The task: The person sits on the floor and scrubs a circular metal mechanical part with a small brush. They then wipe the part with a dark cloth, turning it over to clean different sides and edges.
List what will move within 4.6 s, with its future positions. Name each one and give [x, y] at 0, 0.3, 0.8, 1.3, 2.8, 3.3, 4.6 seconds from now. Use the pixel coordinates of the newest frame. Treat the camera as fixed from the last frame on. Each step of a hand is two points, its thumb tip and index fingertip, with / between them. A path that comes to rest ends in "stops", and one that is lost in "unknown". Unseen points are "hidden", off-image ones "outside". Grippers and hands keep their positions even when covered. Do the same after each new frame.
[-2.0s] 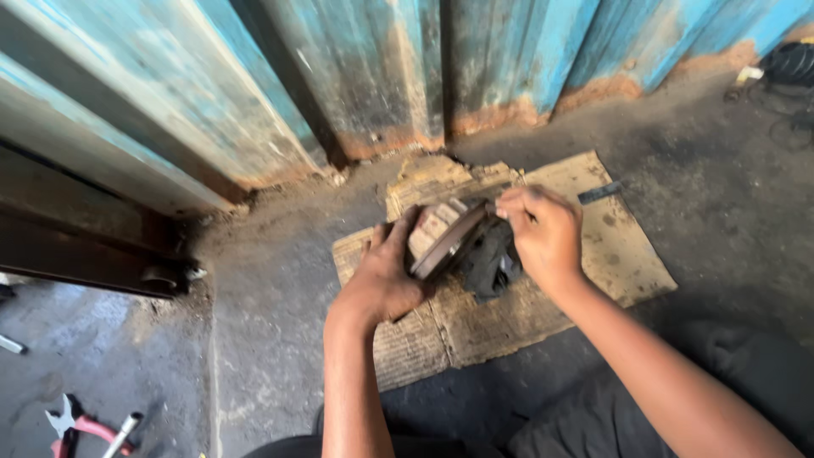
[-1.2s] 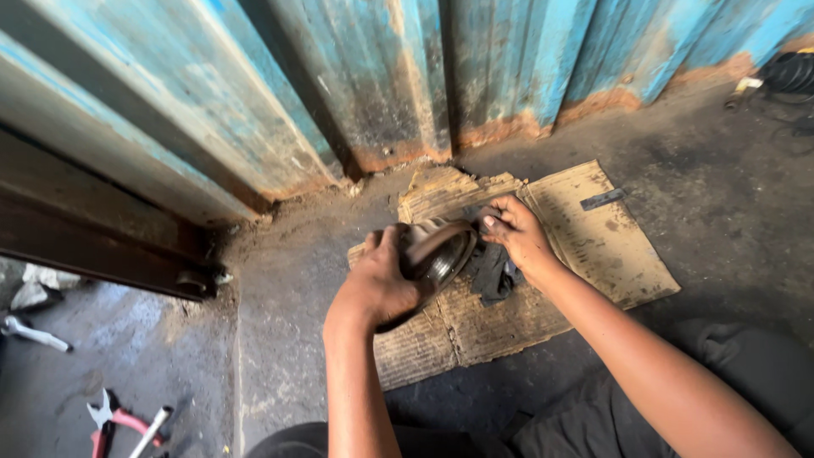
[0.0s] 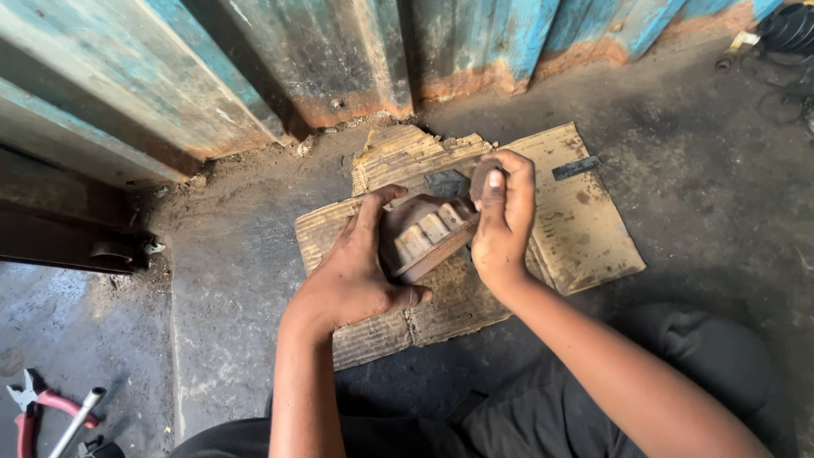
round finned metal drum: [427, 238] [413, 239] [410, 236] [397, 240] [406, 234] [417, 230] [418, 233]
small brown sandpaper piece: [483, 179] [460, 158] [443, 185] hidden hidden [466, 184] [468, 178]
left hand: [432, 301]/[404, 188] [424, 279]/[397, 181] [421, 263]/[403, 183] [419, 259]/[399, 180] [429, 254]/[395, 184] stops
right hand: [494, 173]/[486, 163] [459, 160]/[461, 144] [470, 186]/[449, 178] [446, 215]/[429, 217] [443, 200]/[435, 203] [483, 175]/[467, 169] [489, 171]/[463, 166]

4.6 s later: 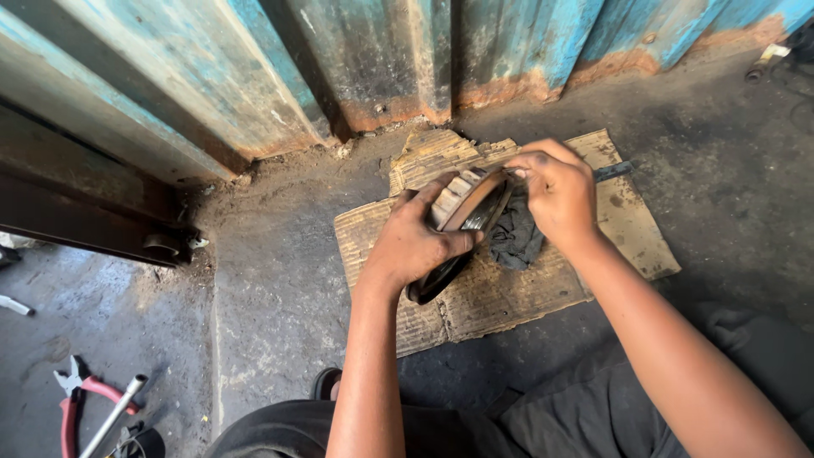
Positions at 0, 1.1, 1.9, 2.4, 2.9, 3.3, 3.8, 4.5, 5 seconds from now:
left hand: [475, 245]/[445, 179] [489, 251]/[448, 182] [486, 259]/[457, 186] [485, 252]/[448, 183] [472, 248]/[444, 183] [472, 250]/[449, 179] [470, 249]/[449, 176] stops
right hand: [534, 166]/[509, 160] [537, 174]/[519, 165] [541, 185]/[512, 179] [488, 195]/[487, 202] [505, 177]/[488, 175] [506, 159]/[504, 167] [515, 175]/[499, 184] [525, 176]/[511, 175] [529, 176]/[524, 168]

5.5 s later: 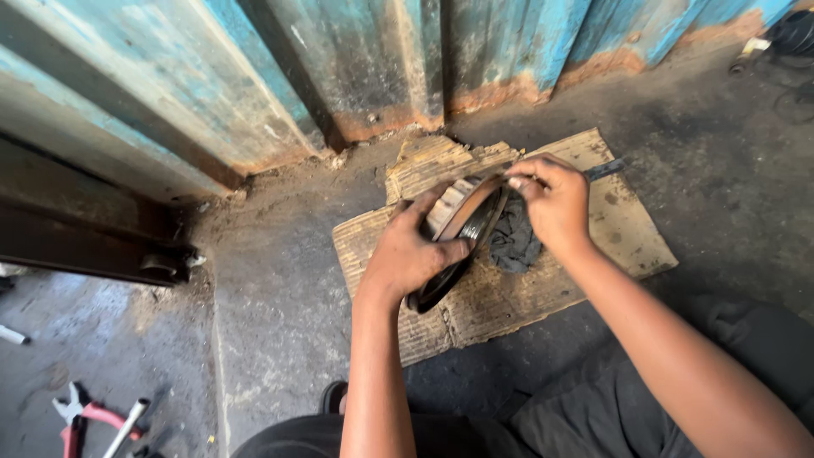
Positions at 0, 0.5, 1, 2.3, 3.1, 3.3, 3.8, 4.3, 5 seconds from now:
small brown sandpaper piece: [509, 181] [494, 198] hidden hidden hidden hidden hidden hidden hidden
left hand: [468, 252]/[441, 186] [471, 251]/[446, 184] [468, 249]/[437, 185] [469, 258]/[442, 182] [480, 259]/[445, 189] [481, 245]/[449, 177] [478, 251]/[444, 185] [486, 255]/[452, 183] [489, 255]/[448, 192]
right hand: [516, 180]/[508, 173] [518, 197]/[506, 197] [502, 182]/[486, 185] [506, 171]/[484, 183] [514, 165]/[496, 167] [479, 230]/[474, 225] [516, 171]/[496, 169] [520, 195]/[500, 183] [518, 178]/[497, 177]

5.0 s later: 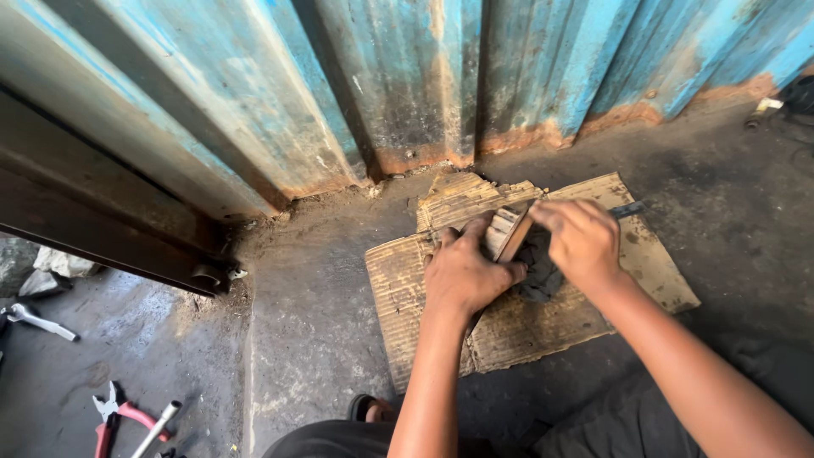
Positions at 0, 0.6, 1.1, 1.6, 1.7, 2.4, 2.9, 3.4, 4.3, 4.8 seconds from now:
left hand: [522, 277]/[483, 217] [521, 279]/[482, 219] [517, 280]/[483, 216] [514, 282]/[482, 212] [516, 288]/[483, 219] [519, 289]/[489, 217] [517, 287]/[489, 221] [511, 283]/[491, 217] [508, 284]/[492, 215] [504, 279]/[485, 215]
right hand: [551, 207]/[531, 205] [554, 225]/[526, 226] [553, 216]/[539, 220] [553, 229]/[537, 226] [557, 212]/[540, 206] [557, 210]/[543, 208] [554, 220]/[528, 221] [545, 249]/[530, 247] [565, 211]/[551, 205] [558, 226]/[543, 222]

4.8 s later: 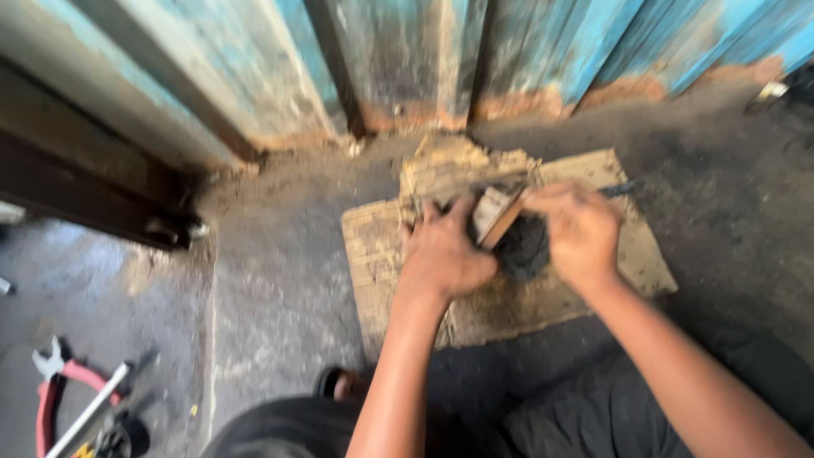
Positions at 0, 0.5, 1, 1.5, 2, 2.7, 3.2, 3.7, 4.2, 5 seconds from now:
round finned metal drum: [495, 220] [490, 218] [479, 223] [489, 226] [495, 222] [492, 224] [487, 216] [482, 221] [489, 219] [493, 221]
right hand: [549, 210]/[534, 205] [545, 191]/[532, 190] [531, 220]/[513, 215] [548, 198]/[528, 186] [555, 207]/[536, 191] [543, 203]/[526, 205] [541, 200]/[524, 194] [536, 211]/[518, 212] [550, 201]/[529, 189] [547, 191]/[530, 184]

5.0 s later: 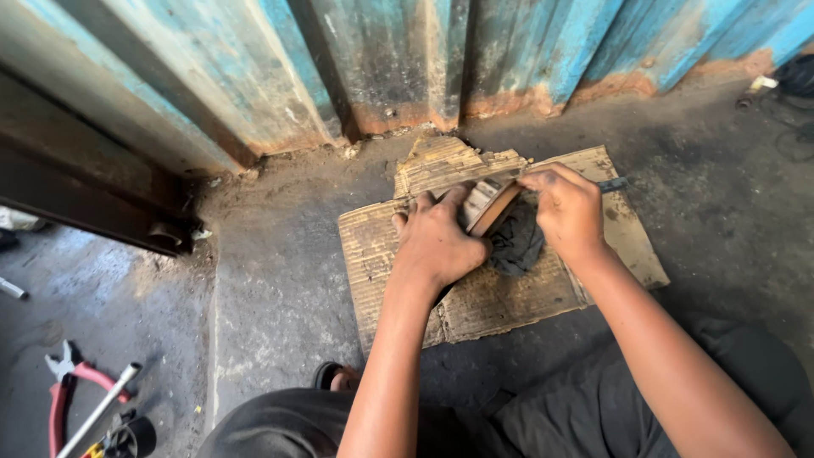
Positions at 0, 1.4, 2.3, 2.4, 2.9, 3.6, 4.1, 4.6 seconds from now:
round finned metal drum: [488, 210] [483, 214] [486, 215] [483, 215] [484, 212] [458, 242] [472, 245] [458, 243]
small brown sandpaper piece: hidden hidden hidden hidden hidden [585, 202] [565, 202] [583, 219]
left hand: [477, 249]/[466, 187] [482, 245]/[465, 183] [477, 254]/[464, 185] [476, 257]/[466, 187] [472, 249]/[463, 190] [426, 275]/[439, 208] [432, 284]/[458, 217] [424, 263]/[444, 194]
right hand: [542, 180]/[525, 174] [535, 189]/[517, 194] [536, 181]/[523, 178] [538, 197]/[523, 201] [532, 191]/[521, 189] [592, 199]/[578, 190] [573, 200]/[561, 193] [523, 278]/[533, 238]

